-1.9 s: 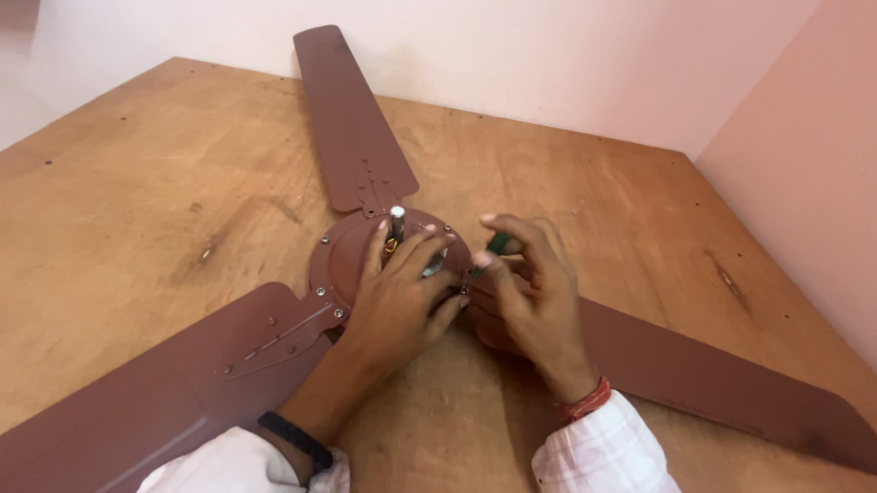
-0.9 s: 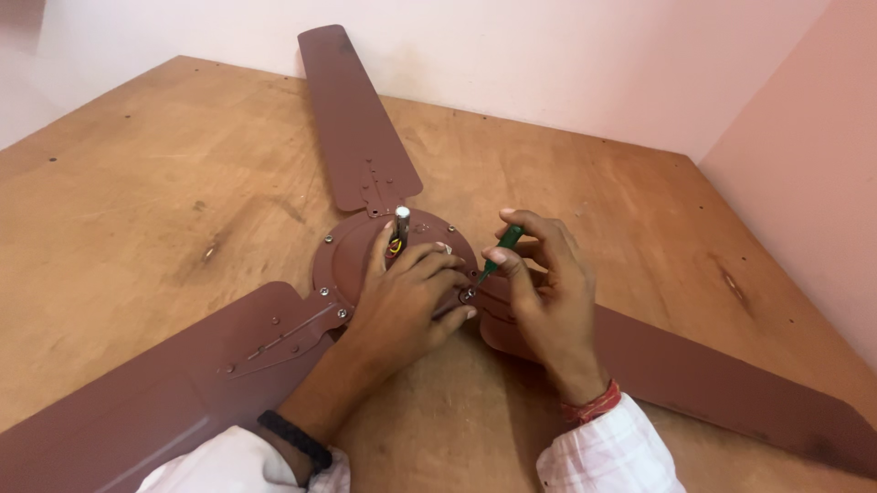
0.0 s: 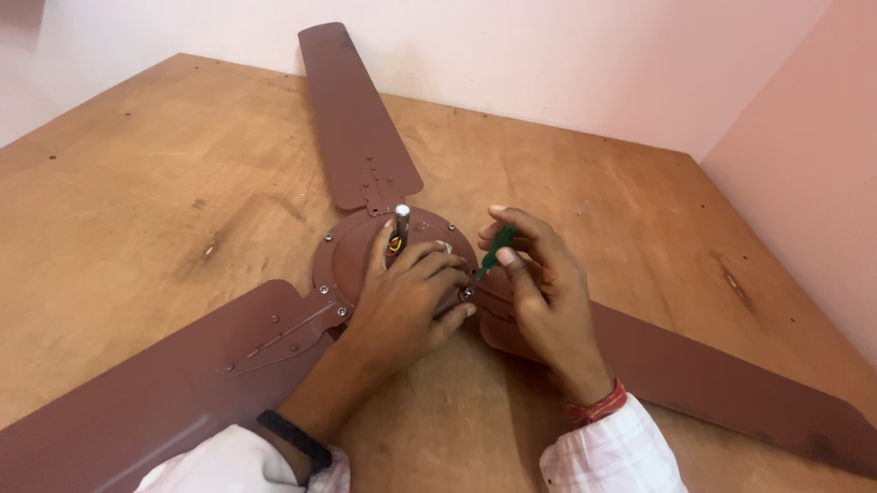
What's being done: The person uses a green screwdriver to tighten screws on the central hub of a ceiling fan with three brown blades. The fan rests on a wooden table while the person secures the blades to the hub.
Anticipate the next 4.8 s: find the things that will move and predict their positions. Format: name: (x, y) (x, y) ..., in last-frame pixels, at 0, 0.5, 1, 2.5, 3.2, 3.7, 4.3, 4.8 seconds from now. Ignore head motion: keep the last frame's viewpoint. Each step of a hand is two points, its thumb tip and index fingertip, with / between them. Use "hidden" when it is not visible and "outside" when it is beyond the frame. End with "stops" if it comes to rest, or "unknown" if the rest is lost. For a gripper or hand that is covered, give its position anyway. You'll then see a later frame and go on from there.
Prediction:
green screwdriver: (493, 255) (497, 251) (491, 253) (530, 235) (497, 274) (503, 281) (505, 285) (510, 282)
brown fan blade: (677, 373) (677, 373) (677, 373) (677, 373) (677, 373) (677, 373) (695, 373) (679, 321)
left hand: (469, 312)/(464, 283) (468, 310)/(463, 284) (468, 312)/(462, 282) (467, 311)/(462, 286) (466, 318)/(465, 280) (464, 298)/(461, 275) stops
right hand: (502, 252)/(494, 208) (496, 252)/(504, 210) (494, 256)/(493, 211) (528, 244)/(551, 190) (477, 293)/(472, 255) (471, 287)/(472, 261) (469, 331)/(496, 270) (503, 313)/(504, 270)

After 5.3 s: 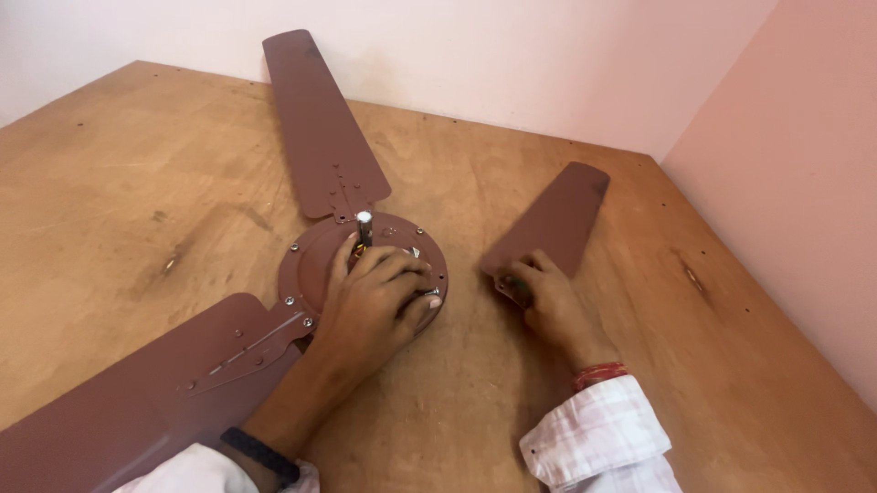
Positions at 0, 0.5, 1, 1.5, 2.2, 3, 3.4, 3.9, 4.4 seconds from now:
green screwdriver: (511, 285) (517, 293) (472, 306) (486, 296) (508, 301) (497, 298) (494, 289) (489, 296) (484, 275)
brown ceiling fan: (363, 275) (366, 278) (365, 282) (365, 280) (372, 276) (371, 309) (364, 335) (345, 324) (348, 314)
brown fan blade: (555, 229) (564, 232) (579, 236) stops
left hand: (432, 304)/(425, 290) (432, 305)/(426, 292) (434, 315)/(426, 288) (439, 322)/(427, 291) (408, 260)/(370, 208) (392, 275)/(365, 269) (388, 283)/(379, 277) (376, 245)/(345, 271) (386, 257)/(364, 261)
right hand: (529, 299)/(500, 268) (531, 307)/(508, 281) (442, 322)/(440, 296) (465, 314)/(466, 300) (491, 313)/(491, 304) (475, 305)/(470, 282) (490, 321)/(474, 279) (490, 330)/(469, 291) (466, 286)/(454, 264)

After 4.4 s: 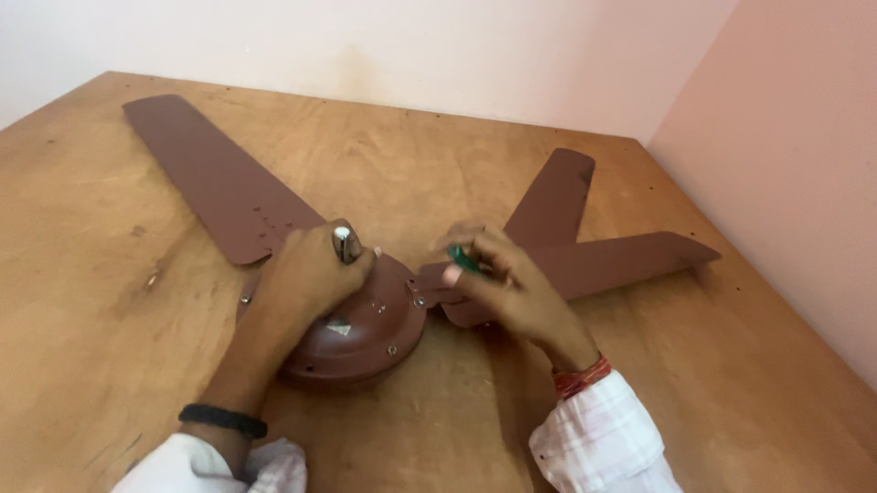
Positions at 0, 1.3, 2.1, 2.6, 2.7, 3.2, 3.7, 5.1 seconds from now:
green screwdriver: (466, 262) (445, 246) (428, 252) (438, 248) (441, 248) (431, 251) (439, 247) (437, 247)
right hand: (449, 273)/(436, 253) (430, 248)/(441, 210) (405, 264)/(416, 200) (422, 251)/(429, 203) (420, 261)/(435, 204) (425, 263)/(423, 205) (436, 248)/(434, 207) (428, 246)/(433, 204)

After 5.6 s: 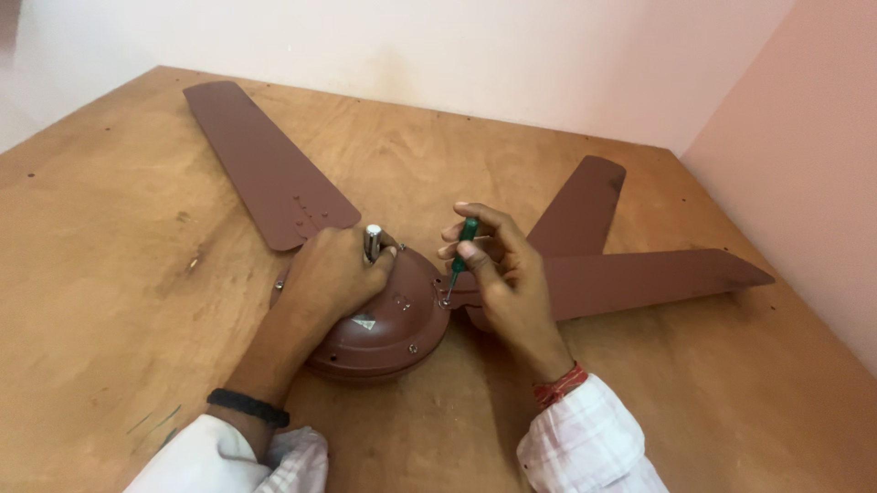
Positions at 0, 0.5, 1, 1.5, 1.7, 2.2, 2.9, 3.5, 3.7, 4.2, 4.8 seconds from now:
left hand: (390, 248)/(387, 250) (389, 249)/(385, 250) (389, 248)/(386, 251) (391, 249)/(376, 253) (390, 248)/(380, 254) (391, 248)/(383, 249) (389, 247)/(390, 248) (391, 248)/(383, 253) (390, 248)/(382, 254) (389, 248)/(386, 249) (391, 248)/(372, 261)

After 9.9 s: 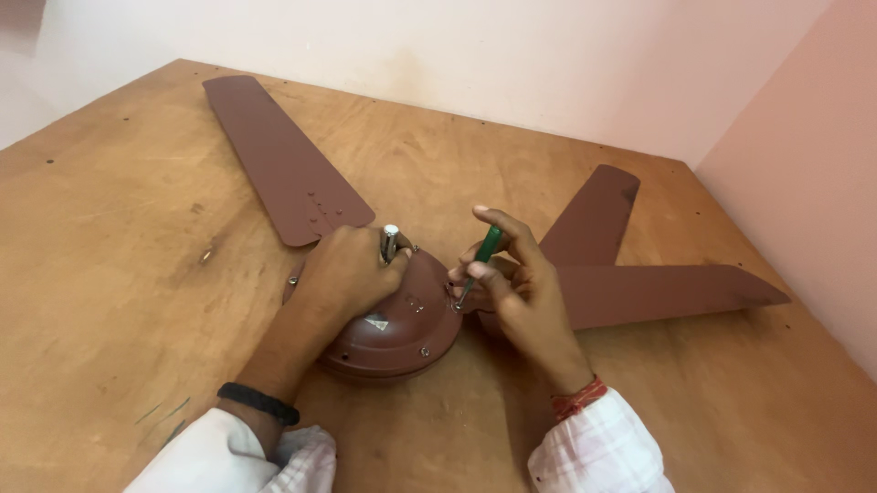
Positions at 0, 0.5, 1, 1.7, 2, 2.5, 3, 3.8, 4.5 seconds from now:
right hand: (474, 266)/(477, 209) (479, 260)/(478, 214) (479, 254)/(483, 223) (484, 258)/(484, 224) (479, 259)/(485, 227) (476, 253)/(479, 217) (473, 261)/(469, 213) (473, 268)/(474, 251) (475, 273)/(474, 255)

